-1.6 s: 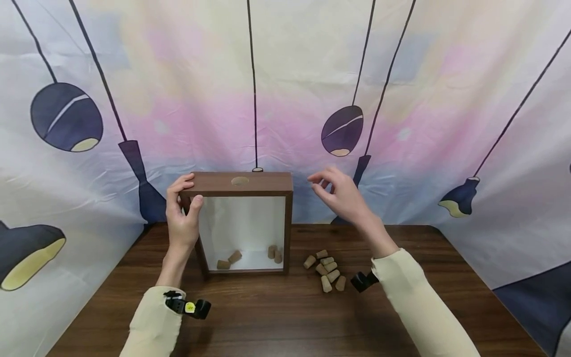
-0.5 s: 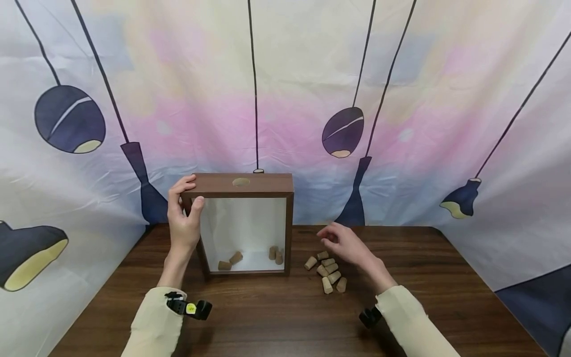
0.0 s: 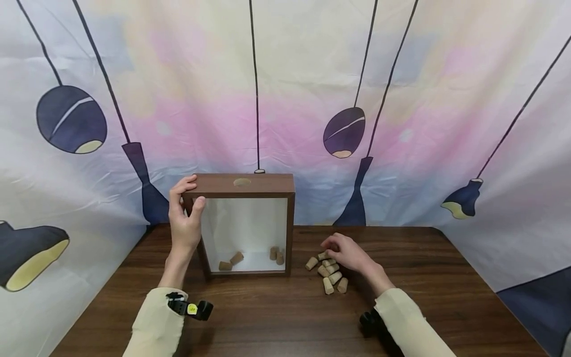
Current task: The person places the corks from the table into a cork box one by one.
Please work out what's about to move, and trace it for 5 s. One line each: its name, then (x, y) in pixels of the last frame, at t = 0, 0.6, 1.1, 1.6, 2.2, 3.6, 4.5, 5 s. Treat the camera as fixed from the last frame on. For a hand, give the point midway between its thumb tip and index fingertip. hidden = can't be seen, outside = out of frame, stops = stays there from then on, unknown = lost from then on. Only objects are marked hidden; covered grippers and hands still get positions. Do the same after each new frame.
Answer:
tan cork: (323, 256) (324, 256) (324, 246) (324, 232) (321, 215) (267, 177) (241, 182) hidden
right hand: (318, 250) (318, 254) (319, 245) (320, 231) (318, 214) (266, 177) (237, 181) (246, 180)

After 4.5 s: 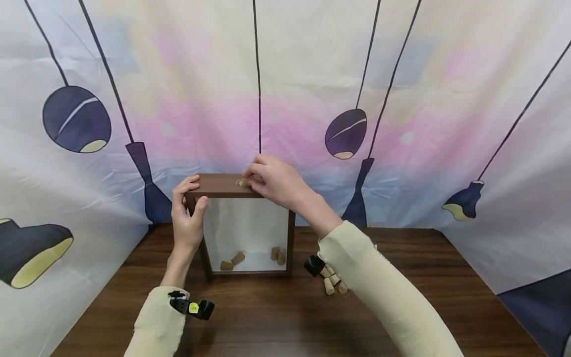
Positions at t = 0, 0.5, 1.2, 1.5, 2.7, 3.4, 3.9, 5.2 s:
tan cork: (244, 182) hidden hidden hidden (257, 262) stops
tan cork: (330, 263) (330, 263) (330, 263) (330, 263) (330, 263) (329, 262) (330, 261) (328, 215)
right hand: (239, 181) (249, 180) (286, 183) (300, 191) (322, 245) (324, 260) (325, 259) (326, 217)

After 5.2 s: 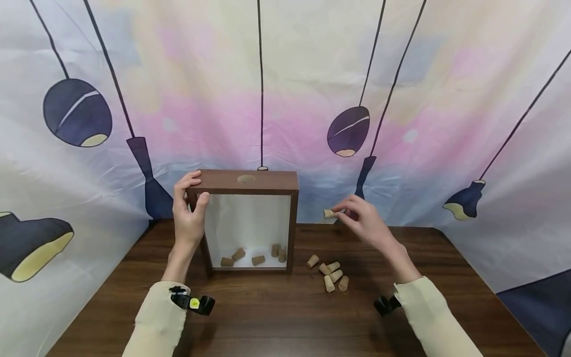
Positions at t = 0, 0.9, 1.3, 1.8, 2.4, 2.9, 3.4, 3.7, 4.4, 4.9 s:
tan cork: (329, 213) (312, 179) (295, 171) (266, 169) (249, 177) (250, 216) (251, 255) stops
right hand: (328, 215) (312, 181) (294, 172) (265, 170) (246, 175) (249, 175) (279, 183) (298, 188) (318, 223) (324, 243)

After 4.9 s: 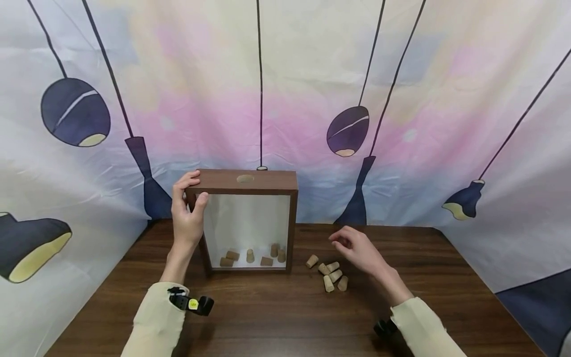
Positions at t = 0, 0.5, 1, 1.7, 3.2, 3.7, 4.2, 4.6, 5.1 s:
tan cork: (333, 267) (333, 267) (333, 267) (332, 265) (332, 225) (330, 208) (316, 192) (295, 182) (267, 173)
right hand: (324, 243) (326, 256) (327, 262) (327, 263) (330, 224) (329, 208) (317, 193) (296, 182) (267, 175)

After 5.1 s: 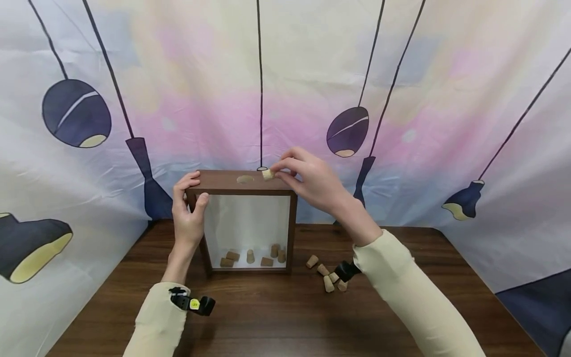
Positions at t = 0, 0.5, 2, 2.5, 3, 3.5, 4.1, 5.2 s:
tan cork: (268, 174) (252, 175) hidden hidden hidden hidden hidden hidden
right hand: (268, 175) (248, 175) (253, 180) (283, 184) (304, 197) (311, 225) (323, 258) (328, 278)

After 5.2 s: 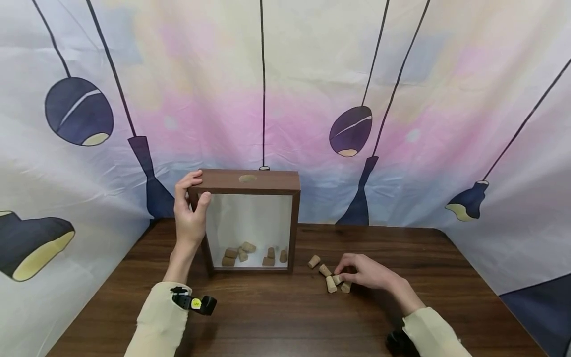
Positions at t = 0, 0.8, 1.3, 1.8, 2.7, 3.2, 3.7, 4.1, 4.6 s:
tan cork: (337, 279) (339, 261) (337, 243) (333, 219) (308, 182) (282, 173) (258, 172) (249, 176) (247, 179)
right hand: (330, 279) (333, 260) (332, 244) (328, 219) (303, 186) (277, 176) (253, 173) (243, 176) (240, 176)

